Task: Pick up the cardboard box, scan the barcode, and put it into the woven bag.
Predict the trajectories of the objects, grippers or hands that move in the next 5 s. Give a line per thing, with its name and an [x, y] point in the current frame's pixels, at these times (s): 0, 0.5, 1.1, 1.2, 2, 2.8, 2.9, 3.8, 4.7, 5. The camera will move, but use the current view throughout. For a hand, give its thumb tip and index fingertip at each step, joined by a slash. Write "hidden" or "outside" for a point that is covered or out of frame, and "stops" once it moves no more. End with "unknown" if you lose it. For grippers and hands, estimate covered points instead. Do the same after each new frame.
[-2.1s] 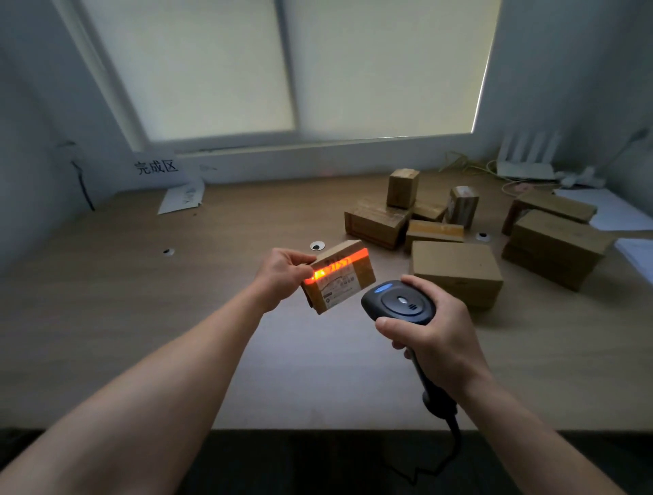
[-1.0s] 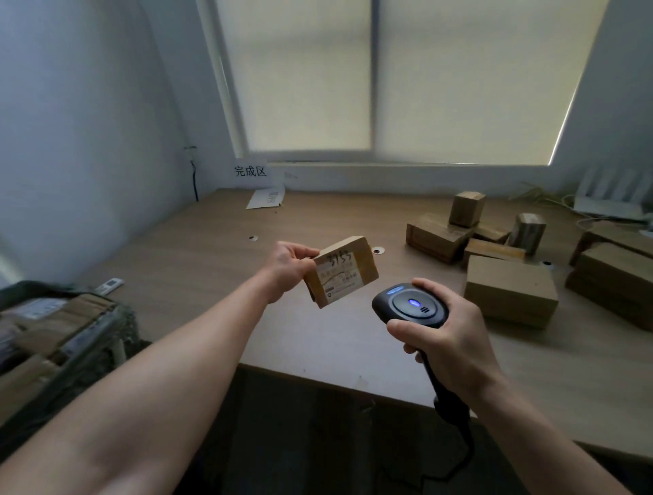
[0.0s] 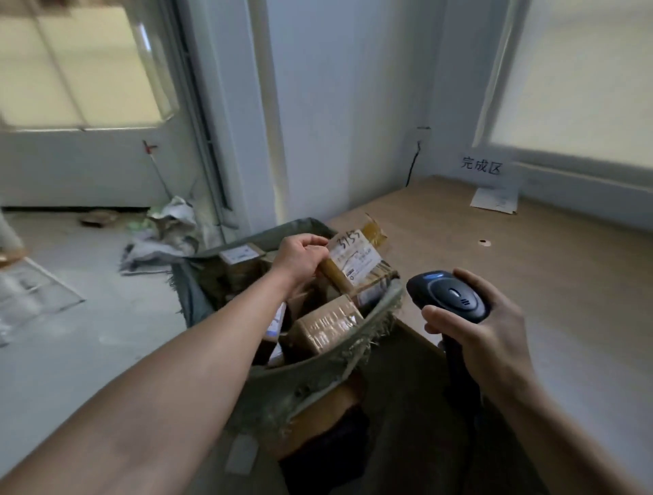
black handheld barcode scanner: [451, 307] [344, 296] [385, 293] [392, 296] outside hidden hidden outside outside outside
small flat cardboard box with white label: [354, 255] [263, 290] [299, 299] [303, 301] [308, 300] stops
left hand: [327, 256]/[332, 247] [245, 294]/[243, 287] [287, 285]/[290, 284] [290, 294]/[295, 290] [529, 309]/[513, 301] outside outside outside outside outside
right hand: [421, 321]/[448, 265] [318, 308]/[342, 263] [362, 303]/[382, 270] [368, 309]/[388, 274] outside unknown

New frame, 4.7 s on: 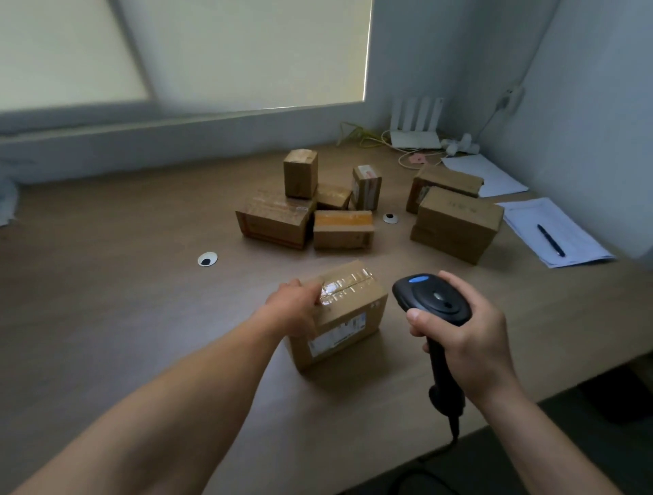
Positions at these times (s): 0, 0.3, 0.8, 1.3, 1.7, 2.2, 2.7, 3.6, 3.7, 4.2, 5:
black handheld barcode scanner: [435, 311] [396, 314] [293, 286] [248, 306] [261, 341] [247, 414] outside hidden hidden hidden hidden
large cardboard box with white label and small sticker: [337, 314] [322, 277] [257, 230] [206, 230] [200, 241] [175, 257] [45, 307] hidden hidden hidden hidden
left hand: [316, 335]/[319, 299] [290, 307]/[285, 262] [204, 270]/[195, 227] [153, 303]/[122, 241] [148, 335]/[108, 258] [121, 379]/[63, 293] outside unknown
right hand: [410, 319]/[433, 272] [364, 319]/[400, 271] [249, 305]/[306, 234] [197, 333]/[253, 243] [209, 375]/[252, 269] [187, 478]/[231, 315] unknown

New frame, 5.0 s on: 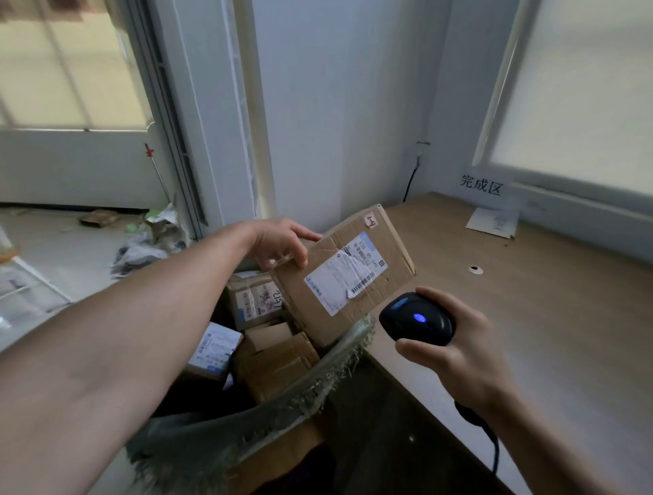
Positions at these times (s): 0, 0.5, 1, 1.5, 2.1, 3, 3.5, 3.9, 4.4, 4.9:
black handheld barcode scanner: [421, 326] [379, 311] [241, 303] [268, 292] [305, 274] [308, 268] [306, 272] [299, 272] [302, 270] [304, 273]
large cardboard box with white label and small sticker: [343, 275] [272, 251] [151, 260] [193, 219] [236, 228] [236, 231] [236, 232] [236, 234] [237, 215] [235, 237]
left hand: [303, 264]/[327, 239] [237, 273]/[241, 242] [133, 283]/[138, 276] [198, 231]/[198, 218] [240, 235]/[247, 211] [263, 224]/[255, 215] [250, 240]/[260, 221] [240, 242]/[256, 220] [243, 213]/[245, 213] [258, 235]/[255, 230]
right hand: [398, 350]/[410, 293] [357, 330]/[371, 268] [214, 319]/[244, 269] [243, 306]/[274, 264] [285, 286]/[312, 252] [287, 277]/[318, 248] [286, 281]/[317, 253] [276, 279]/[313, 253] [277, 273]/[317, 252] [280, 277]/[319, 255]

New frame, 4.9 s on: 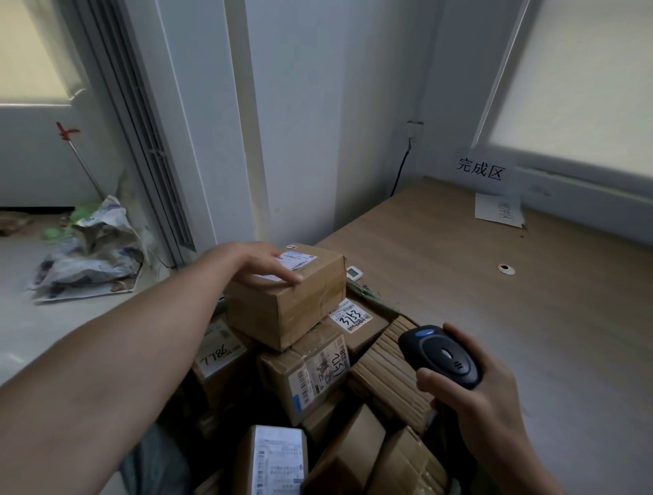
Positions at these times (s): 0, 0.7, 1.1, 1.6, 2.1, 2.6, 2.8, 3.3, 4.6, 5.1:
black handheld barcode scanner: [443, 364] [460, 374] [516, 398] outside hidden hidden hidden hidden outside outside
large cardboard box with white label and small sticker: [287, 294] [284, 290] [291, 292] [272, 276] stops
left hand: [307, 278]/[283, 260] [312, 261]/[283, 257] [349, 264]/[320, 244] [531, 319]/[490, 286] outside outside outside outside outside outside
right hand: [417, 385]/[440, 321] [431, 396]/[455, 326] [495, 424]/[513, 340] outside unknown

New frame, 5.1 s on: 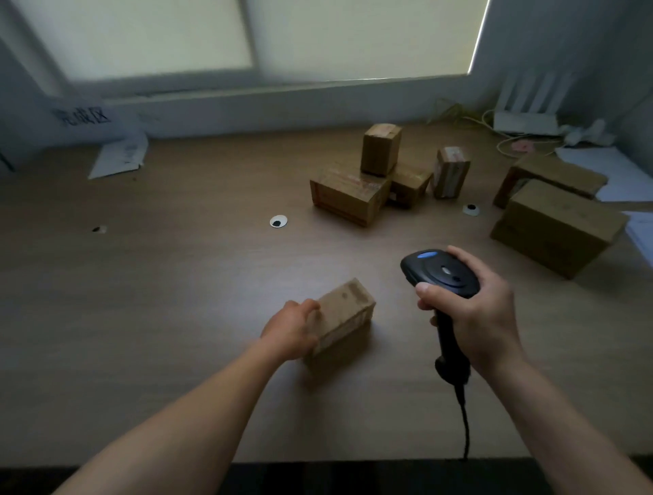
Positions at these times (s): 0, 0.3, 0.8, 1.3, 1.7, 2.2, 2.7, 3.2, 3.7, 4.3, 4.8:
black handheld barcode scanner: [443, 286] [411, 309] [275, 316] [164, 303] [126, 328] [56, 387] outside outside hidden hidden hidden
narrow cardboard box with orange tape: [336, 317] [331, 319] [251, 266] [137, 218] [76, 209] outside outside outside outside outside outside
left hand: [317, 341]/[316, 307] [309, 336]/[314, 312] [220, 296]/[228, 255] [125, 276]/[100, 216] [76, 274]/[32, 211] outside outside outside outside outside outside
right hand: [411, 290]/[444, 247] [378, 314]/[421, 266] [229, 329]/[298, 258] [100, 324]/[182, 237] [48, 362]/[145, 254] outside/[71, 299] outside unknown

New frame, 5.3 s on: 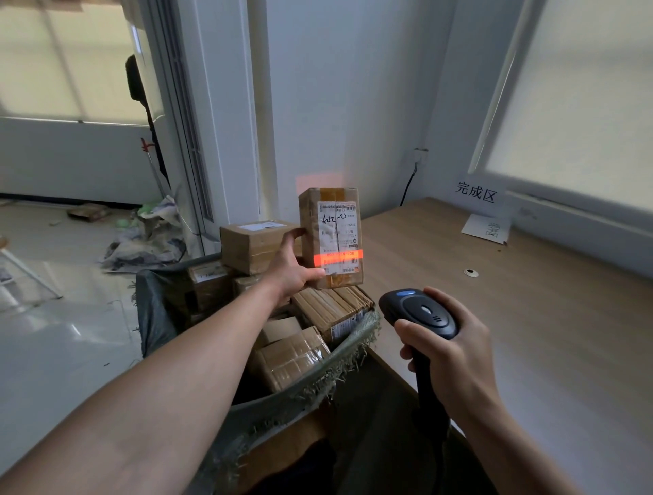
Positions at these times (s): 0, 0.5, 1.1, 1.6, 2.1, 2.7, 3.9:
black handheld barcode scanner: [421, 322] [414, 313] [409, 325] [403, 334] [355, 329] [283, 322] [333, 321]
narrow cardboard box with orange tape: [332, 238] [322, 245] [323, 237] [319, 234] [240, 259] [160, 295] [162, 288]
left hand: [322, 272]/[308, 233] [313, 280]/[299, 237] [316, 272]/[299, 231] [309, 269]/[294, 227] [238, 292]/[221, 264] [173, 301]/[143, 287] [195, 289]/[183, 291]
right hand: [396, 332]/[416, 289] [387, 322]/[414, 271] [381, 338]/[406, 288] [377, 349]/[400, 295] [320, 343]/[353, 290] [257, 332]/[288, 290] [307, 333]/[332, 293]

